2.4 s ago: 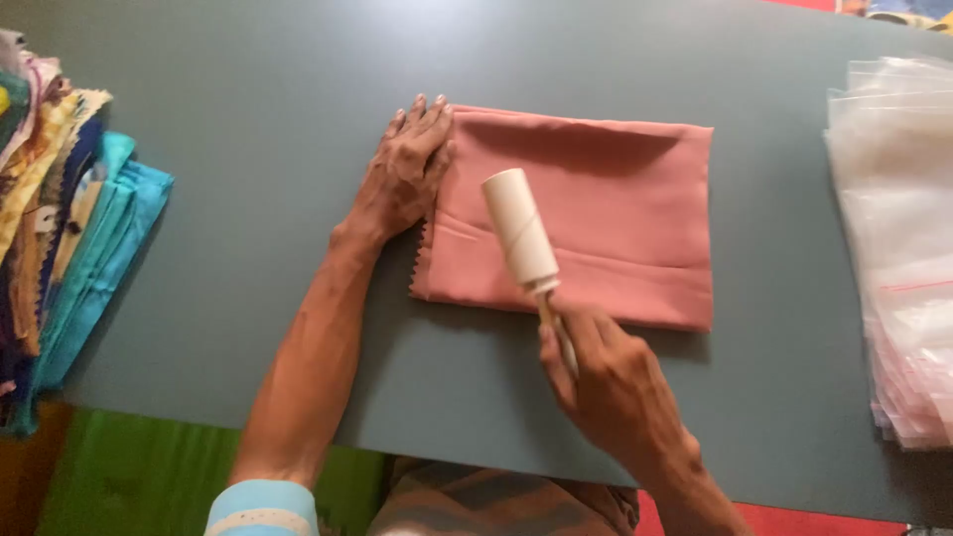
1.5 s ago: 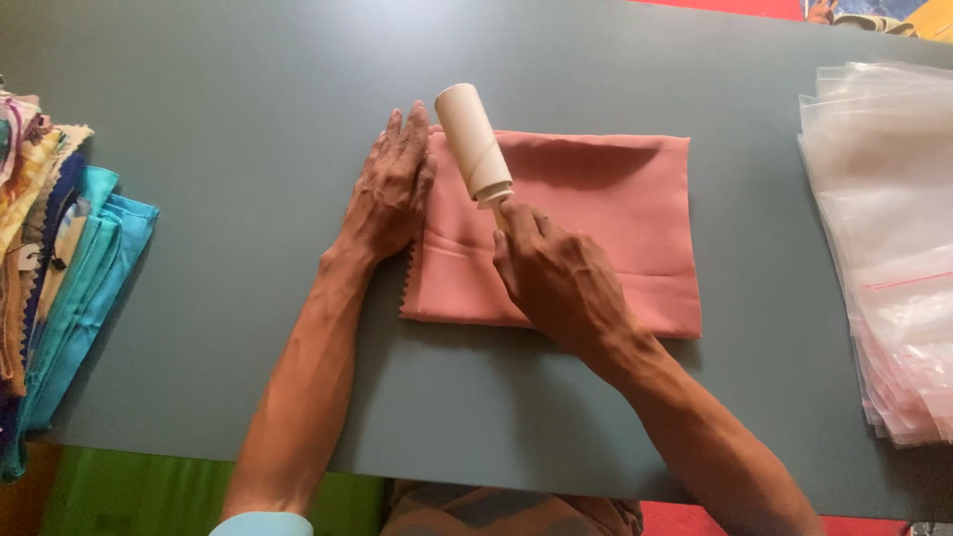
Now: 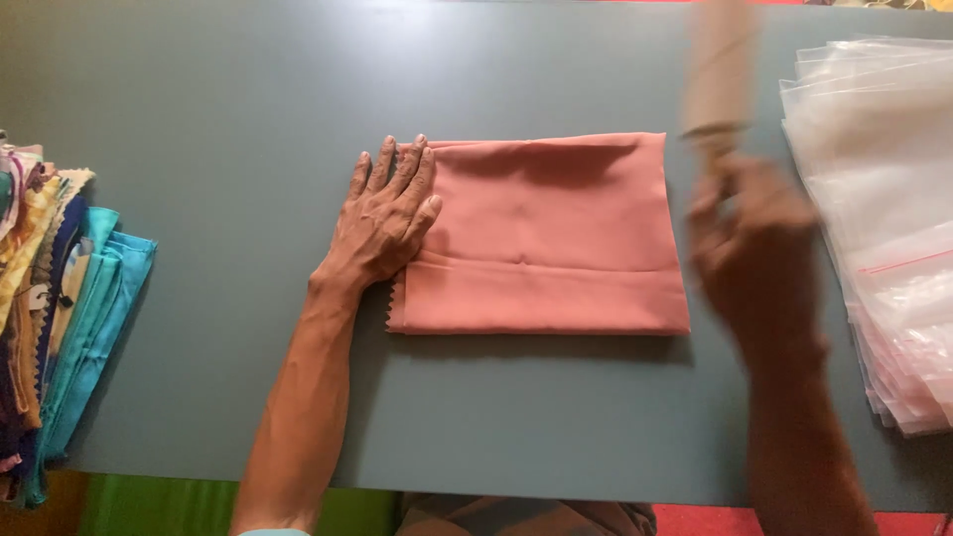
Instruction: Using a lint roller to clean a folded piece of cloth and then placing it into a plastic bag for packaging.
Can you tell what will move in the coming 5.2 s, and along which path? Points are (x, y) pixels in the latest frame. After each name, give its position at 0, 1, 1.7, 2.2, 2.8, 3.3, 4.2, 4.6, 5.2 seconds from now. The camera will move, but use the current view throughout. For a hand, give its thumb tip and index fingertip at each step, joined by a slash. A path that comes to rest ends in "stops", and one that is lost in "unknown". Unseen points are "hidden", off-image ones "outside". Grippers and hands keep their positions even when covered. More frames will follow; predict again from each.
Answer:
folded pink cloth: (539, 238) (538, 236) (557, 266) (581, 162) (644, 73) (551, 305) stops
white lint roller: (719, 104) (740, 101) (498, 51) hidden hidden (761, 271) (540, 257) (639, 197) (528, 267)
left hand: (431, 203)/(431, 152) (453, 186)/(423, 170) (482, 219)/(460, 114) (420, 220)/(392, 182) (461, 82)/(403, 29) (476, 425)/(485, 411) (474, 274)/(467, 212) (479, 265)/(468, 187) (467, 269)/(464, 196)
right hand: (716, 178)/(715, 174) (698, 179)/(716, 180) (531, 190)/(537, 122) (768, 91)/(840, 85) (875, 86)/(925, 24) (720, 358)/(725, 346) (576, 320)/(576, 291) (653, 274)/(666, 251) (552, 324)/(553, 296)

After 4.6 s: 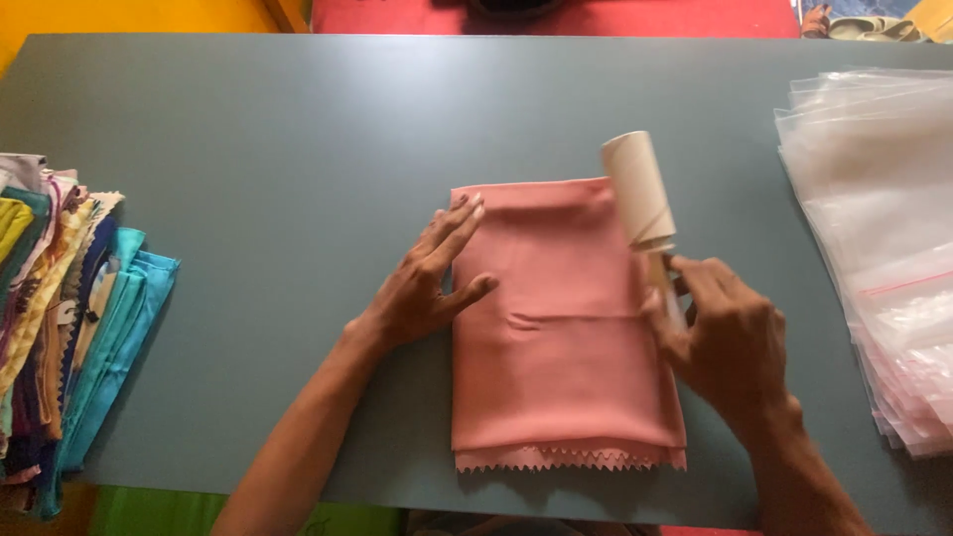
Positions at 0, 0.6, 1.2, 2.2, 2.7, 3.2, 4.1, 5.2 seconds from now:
white lint roller: (645, 217) (538, 283) (694, 229) (566, 349) (720, 325) (578, 406) (686, 399) (543, 238)
left hand: (492, 281)/(481, 207) (480, 285)/(477, 216) (484, 308)/(477, 223) (480, 412)/(476, 252) (479, 422)/(480, 257) (483, 450)/(497, 275) (495, 459)/(510, 282) (496, 296)/(477, 211)
right hand: (659, 291)/(672, 269) (562, 338)/(563, 311) (692, 292)/(706, 297) (590, 420)/(591, 411) (715, 391)/(733, 385) (598, 473)/(605, 459) (692, 465)/(702, 449) (590, 318)/(588, 307)

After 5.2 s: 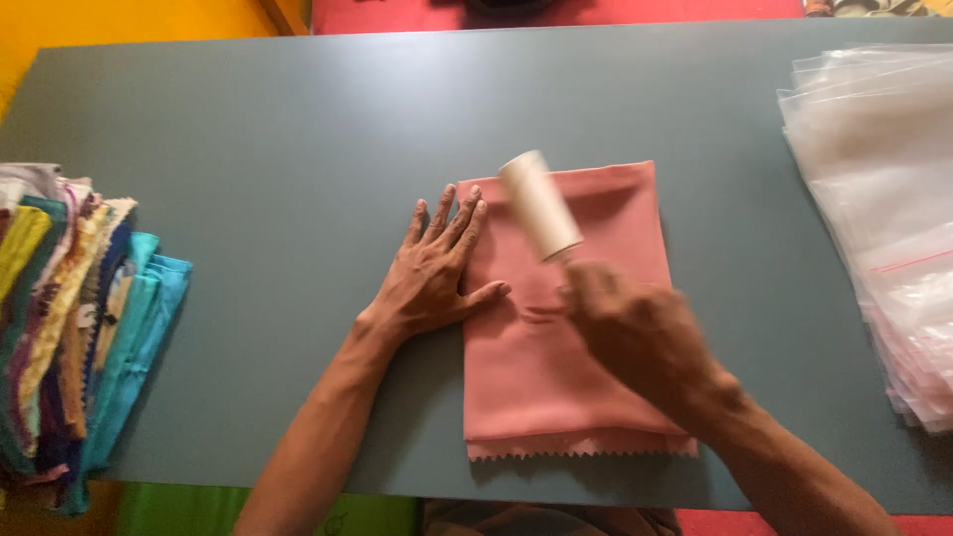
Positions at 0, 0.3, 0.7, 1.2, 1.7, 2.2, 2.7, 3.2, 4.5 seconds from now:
white lint roller: (551, 229) (615, 216) (639, 191) (682, 208) (556, 283) (636, 222) (646, 278) (539, 364) (816, 357)
left hand: (506, 288)/(485, 204) (504, 291)/(480, 210) (474, 256)/(470, 200) (473, 257)/(472, 208) (469, 255)/(475, 209) (464, 250)/(471, 206) (475, 264)/(476, 212) (489, 350)/(481, 226) (507, 397)/(506, 255)
right hand: (600, 307)/(598, 297) (624, 285)/(644, 276) (655, 254)/(657, 255) (681, 266)/(703, 268) (581, 347)/(591, 344) (654, 291)/(661, 292) (657, 348)/(670, 345) (559, 434)/(562, 412) (802, 424)/(830, 416)

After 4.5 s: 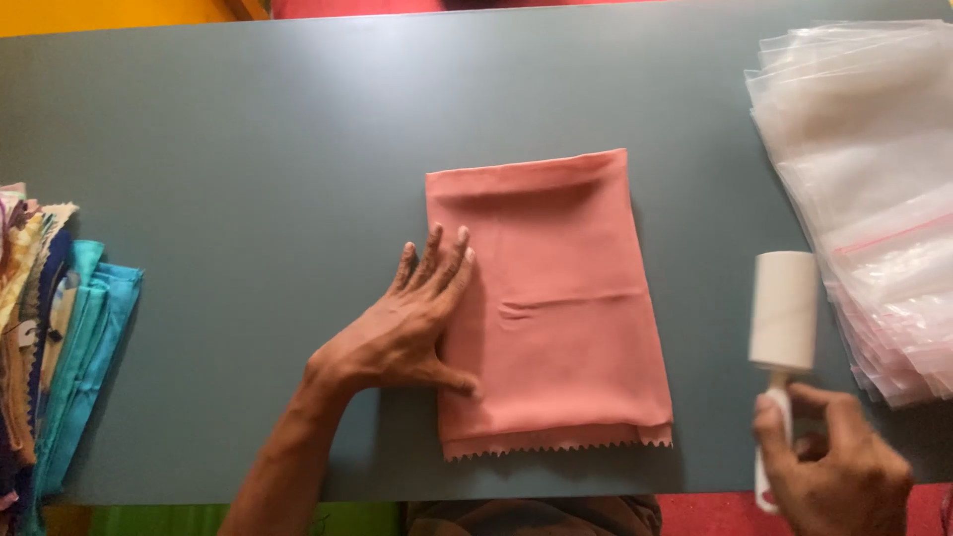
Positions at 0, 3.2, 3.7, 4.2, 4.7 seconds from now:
white lint roller: (782, 339) (689, 310) stops
clear plastic bag: (889, 241) hidden hidden hidden (578, 178)
left hand: (480, 394)/(472, 248) (479, 319)/(465, 239) (479, 317)/(465, 238) (480, 246)/(468, 182) (477, 237)/(496, 223)

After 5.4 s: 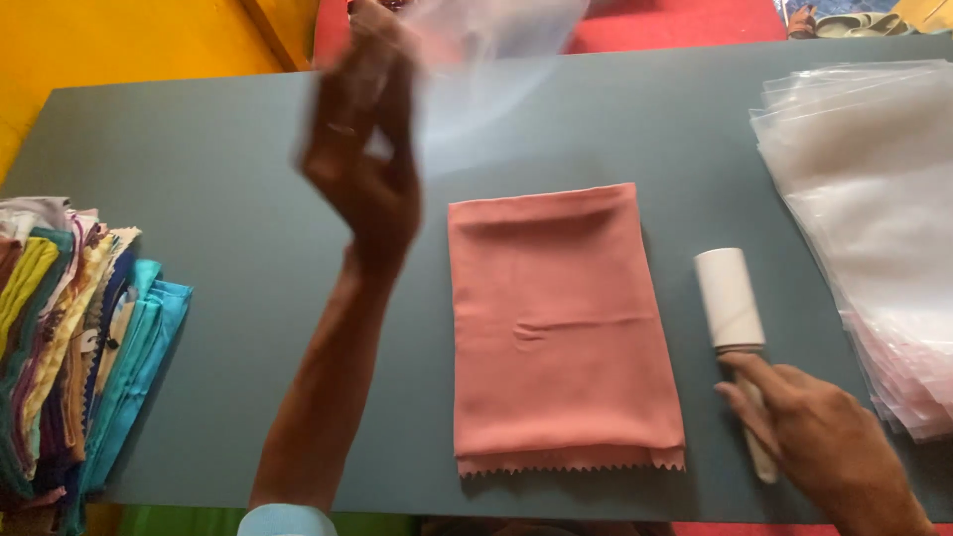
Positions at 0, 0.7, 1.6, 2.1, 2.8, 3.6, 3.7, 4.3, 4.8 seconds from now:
white lint roller: (736, 325) (807, 321) (776, 313) stops
clear plastic bag: (484, 45) (476, 124) (544, 111) (539, 102) (560, 98) (566, 113) (554, 111) (517, 123) (508, 118)
left hand: (410, 84)/(389, 49) (455, 212)/(450, 216) (478, 191)/(475, 180) (532, 183)/(521, 177) (540, 190)/(528, 202) (508, 171)/(507, 176) (498, 169)/(499, 169) (445, 183)/(455, 173) (451, 182)/(453, 179)
right hand: (725, 406)/(726, 363) (776, 382)/(803, 349) (529, 216)/(505, 197) (524, 175)/(563, 179) (555, 183)/(582, 207) (551, 197)/(548, 187) (570, 185)/(561, 163) (622, 154)/(621, 155) (606, 239)/(629, 220)

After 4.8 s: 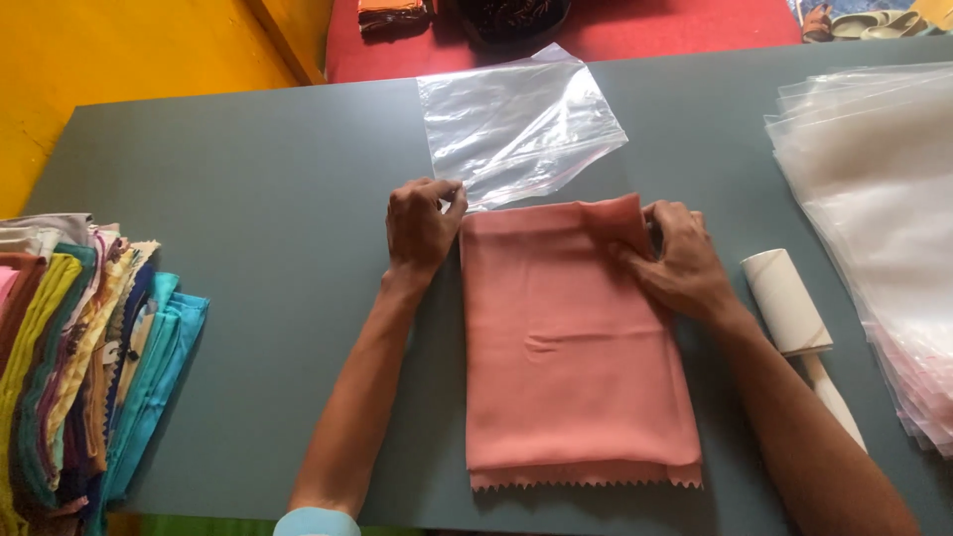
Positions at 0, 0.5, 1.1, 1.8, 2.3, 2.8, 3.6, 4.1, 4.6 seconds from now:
clear plastic bag: (515, 128) (518, 129) (544, 129) (515, 135) (534, 143) (569, 140) (575, 147) (576, 139) (581, 139)
left hand: (459, 193)/(461, 189) (463, 194)/(467, 187) (488, 226)/(492, 226) (522, 234)/(525, 216) (562, 210)/(556, 207) (581, 226)/(574, 225) (577, 210)/(581, 206) (581, 213)/(599, 189) (604, 225)/(610, 205)
right hand: (615, 250)/(639, 230) (651, 218)/(643, 211) (660, 216)/(653, 207) (647, 215)/(643, 209) (636, 217)/(625, 204) (637, 223)/(647, 214) (621, 260)/(613, 230) (628, 243)/(631, 229) (623, 225)/(639, 224)

